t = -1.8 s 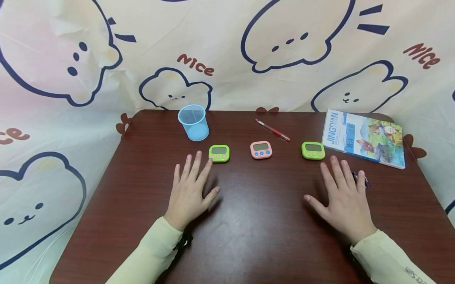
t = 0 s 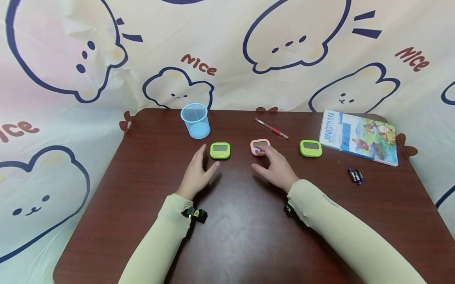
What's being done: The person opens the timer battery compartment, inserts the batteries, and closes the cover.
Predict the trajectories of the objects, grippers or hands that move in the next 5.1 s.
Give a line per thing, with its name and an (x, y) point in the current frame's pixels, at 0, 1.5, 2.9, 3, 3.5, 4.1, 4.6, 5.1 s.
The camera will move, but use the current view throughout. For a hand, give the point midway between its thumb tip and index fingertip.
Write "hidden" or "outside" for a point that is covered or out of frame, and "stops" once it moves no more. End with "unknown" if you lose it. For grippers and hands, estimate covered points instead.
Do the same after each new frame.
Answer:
green digital timer: (220, 151) (223, 153) (269, 164) (272, 161) (274, 162) (266, 170) (264, 168) (261, 165)
left hand: (207, 154) (214, 153) (256, 169) (258, 166) (261, 167) (265, 171) (261, 168) (255, 164)
right hand: (250, 155) (225, 154) (272, 165) (273, 162) (272, 162) (261, 171) stops

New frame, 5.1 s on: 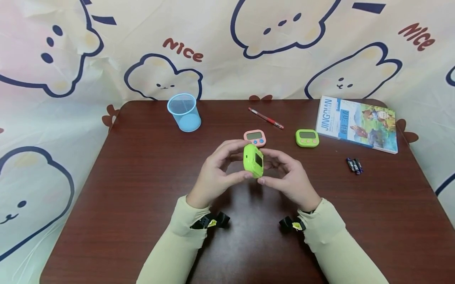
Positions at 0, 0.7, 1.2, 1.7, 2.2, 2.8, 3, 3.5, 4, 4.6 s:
green digital timer: (253, 161) (257, 153) (258, 152) (259, 147) (265, 151) (263, 168) (264, 172) (264, 160) (259, 169) (258, 174)
green battery cover: hidden (258, 163) (262, 161) (271, 148) (276, 149) (268, 158) (266, 161) (264, 150) (260, 159) (258, 164)
left hand: (246, 160) (245, 156) (236, 151) (242, 158) (247, 163) (248, 164) (253, 170) (254, 162) (252, 159) (252, 165)
right hand: (254, 165) (268, 157) (269, 155) (265, 153) (263, 152) (262, 162) (263, 164) (265, 154) (256, 158) (254, 164)

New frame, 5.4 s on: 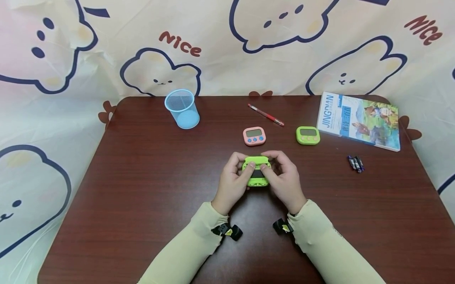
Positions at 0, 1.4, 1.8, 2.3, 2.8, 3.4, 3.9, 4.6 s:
green battery cover: (257, 160) (258, 164) (272, 162) (292, 172) (297, 174) stops
left hand: (248, 162) (250, 165) (245, 171) (242, 175) stops
right hand: (257, 160) (262, 161) (276, 161) (294, 170) (300, 172) (291, 171) (266, 175) (292, 169)

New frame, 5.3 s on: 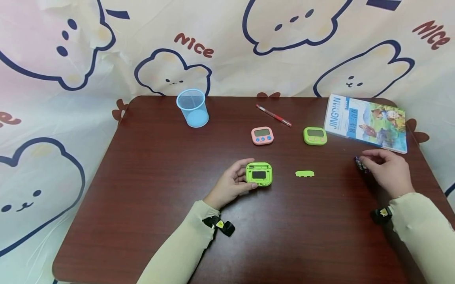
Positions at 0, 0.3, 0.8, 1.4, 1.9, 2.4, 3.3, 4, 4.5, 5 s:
small dark battery: (365, 164) (369, 165) (373, 160) (328, 148) (277, 164) (262, 168) stops
right hand: (357, 156) (368, 158) (371, 161) (324, 151) (273, 165) (261, 168) (264, 168) (276, 167) (299, 169) (301, 175)

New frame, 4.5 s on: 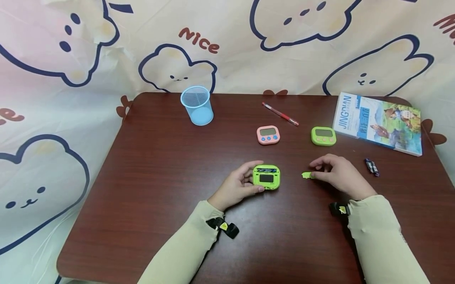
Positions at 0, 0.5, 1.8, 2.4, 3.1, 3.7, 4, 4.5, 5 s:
green battery cover: (308, 175) (310, 174) (265, 170) (264, 165) (264, 166) (264, 166) (264, 164) (263, 165) hidden
left hand: (259, 176) (259, 176) (259, 176) (256, 171) (254, 162) (256, 164) (255, 164) (255, 164) (259, 168)
right hand: (306, 170) (308, 176) (266, 169) (267, 162) (264, 167) (263, 166) (261, 166) (256, 174) (260, 172)

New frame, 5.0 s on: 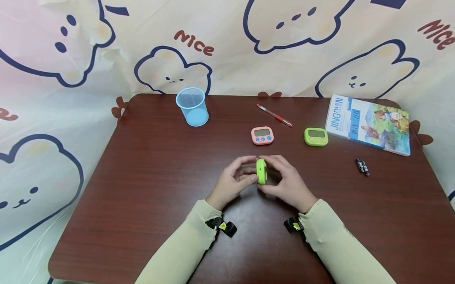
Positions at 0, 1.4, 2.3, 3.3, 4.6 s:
green digital timer: (262, 172) (258, 162) (263, 162) (259, 167) (259, 167)
left hand: (253, 168) (243, 161) (248, 172) (248, 169) (247, 169)
right hand: (254, 171) (264, 165) (261, 163) (264, 169) (260, 167)

